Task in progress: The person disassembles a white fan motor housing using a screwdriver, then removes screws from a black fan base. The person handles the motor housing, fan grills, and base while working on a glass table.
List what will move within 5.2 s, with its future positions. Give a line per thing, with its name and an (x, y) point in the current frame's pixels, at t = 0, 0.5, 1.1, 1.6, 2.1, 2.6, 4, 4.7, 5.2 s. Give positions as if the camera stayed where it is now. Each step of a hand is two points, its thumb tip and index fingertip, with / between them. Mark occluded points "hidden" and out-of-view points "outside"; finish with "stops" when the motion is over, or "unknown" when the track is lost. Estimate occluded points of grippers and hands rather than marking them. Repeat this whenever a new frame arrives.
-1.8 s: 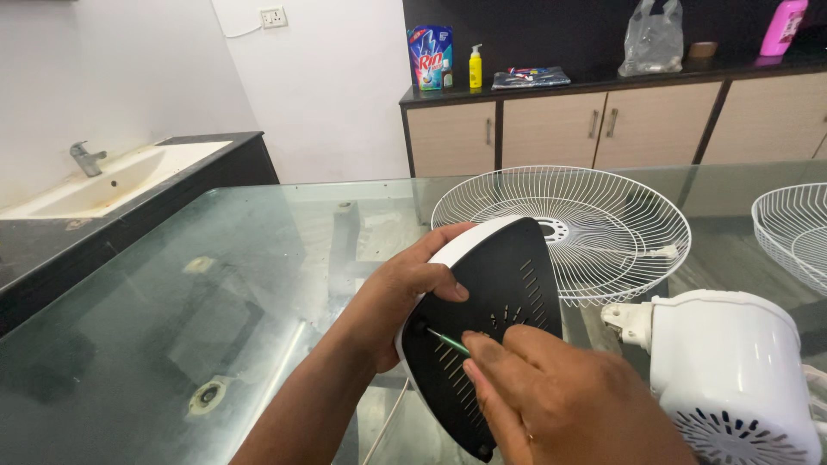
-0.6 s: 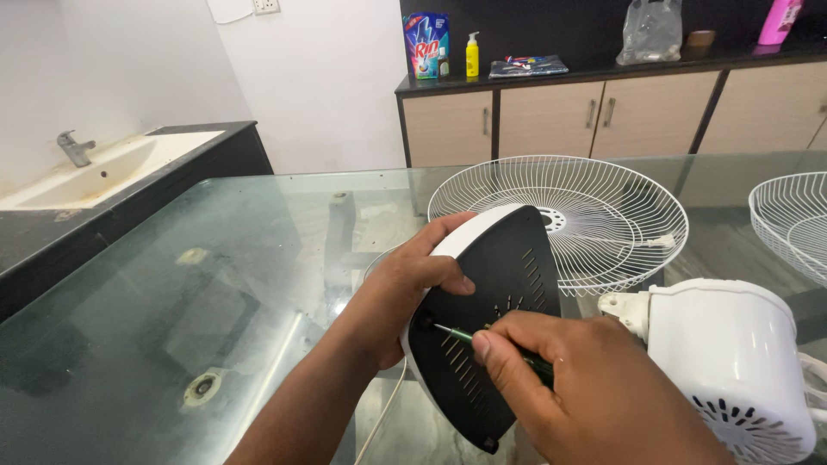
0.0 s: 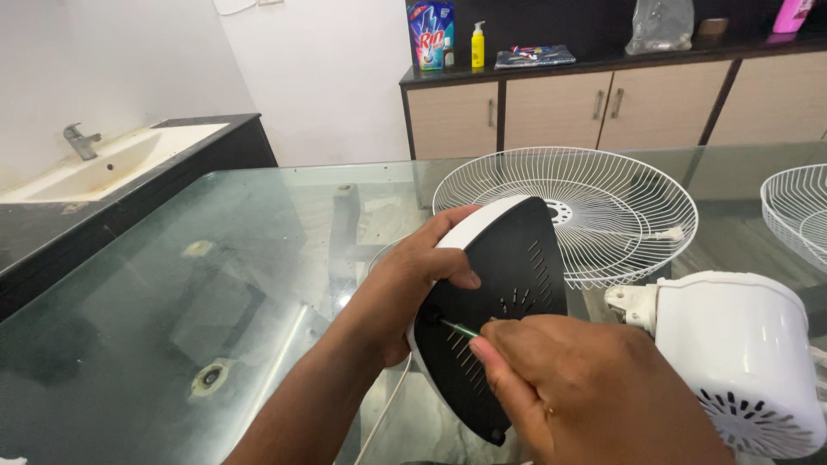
green screwdriver: (470, 333) (493, 344) (498, 355) (479, 346) (476, 344) (466, 335) (487, 335) (515, 345) (537, 339)
right hand: (488, 365)/(494, 348) (499, 366)/(492, 333) (505, 386)/(509, 359) (495, 364)/(504, 380) (494, 378)/(495, 354) (503, 385)/(485, 333) (497, 363)/(508, 340) (493, 350)/(498, 331) (498, 329)/(510, 296)

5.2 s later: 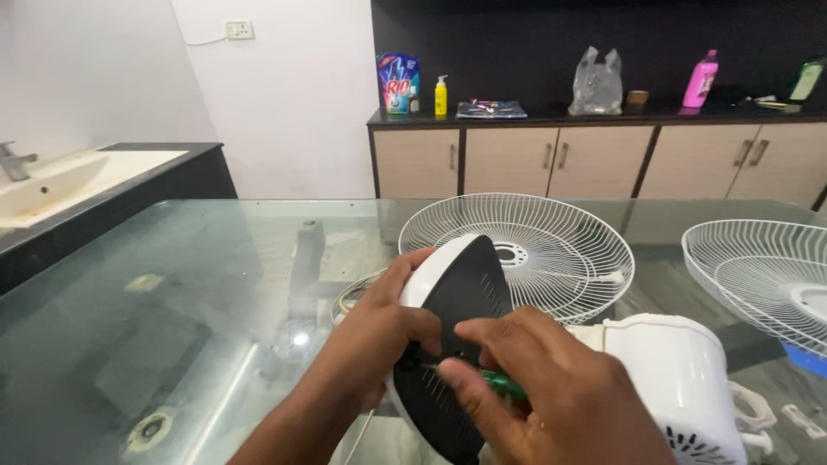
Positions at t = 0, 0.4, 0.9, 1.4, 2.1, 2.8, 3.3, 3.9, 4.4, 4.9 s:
white fan base with black bottom: (452, 333) (452, 333) (437, 326) (438, 326) (442, 322) (441, 324) (437, 329) (437, 333) (440, 329) (438, 337)
left hand: (433, 331)/(439, 258) (436, 333)/(442, 259) (419, 324)/(426, 253) (419, 323)/(426, 251) (419, 319)/(426, 247) (421, 319)/(428, 249) (420, 322)/(426, 250) (419, 322)/(428, 251) (421, 323)/(428, 253) (419, 329)/(428, 256)
right hand: (455, 370)/(467, 337) (479, 396)/(484, 369) (481, 375)/(478, 368) (465, 372)/(472, 362) (474, 369)/(472, 362) (479, 368)/(476, 352) (465, 372)/(472, 344) (463, 392)/(466, 351) (474, 382)/(472, 355) (461, 388)/(462, 354)

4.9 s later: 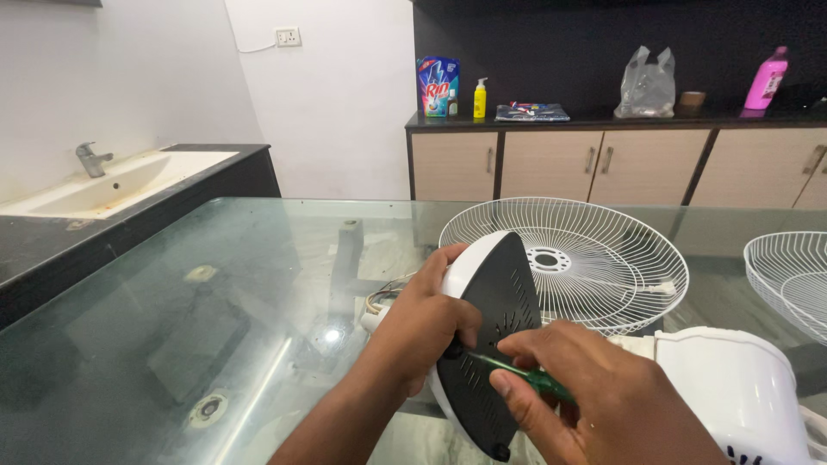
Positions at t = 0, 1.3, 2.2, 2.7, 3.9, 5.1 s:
green screwdriver: (527, 376) (536, 370) (538, 357) (538, 368) (528, 374) (518, 378)
right hand: (511, 384)/(511, 351) (510, 379)/(527, 348) (538, 356)/(537, 338) (530, 388)/(521, 348) (516, 375)/(512, 341) (510, 395)/(498, 357)

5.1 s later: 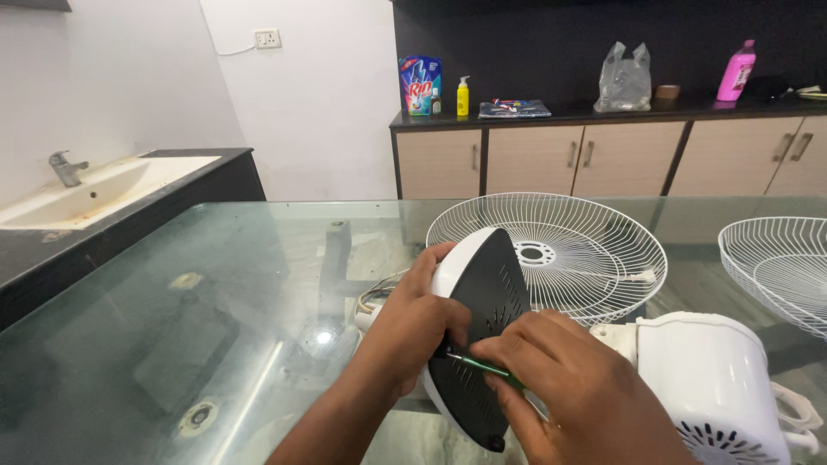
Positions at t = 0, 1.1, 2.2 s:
white fan base with black bottom: (477, 327) (477, 327) (476, 307)
right hand: (493, 390)/(480, 354) (495, 386)/(498, 359) (454, 370)/(465, 345)

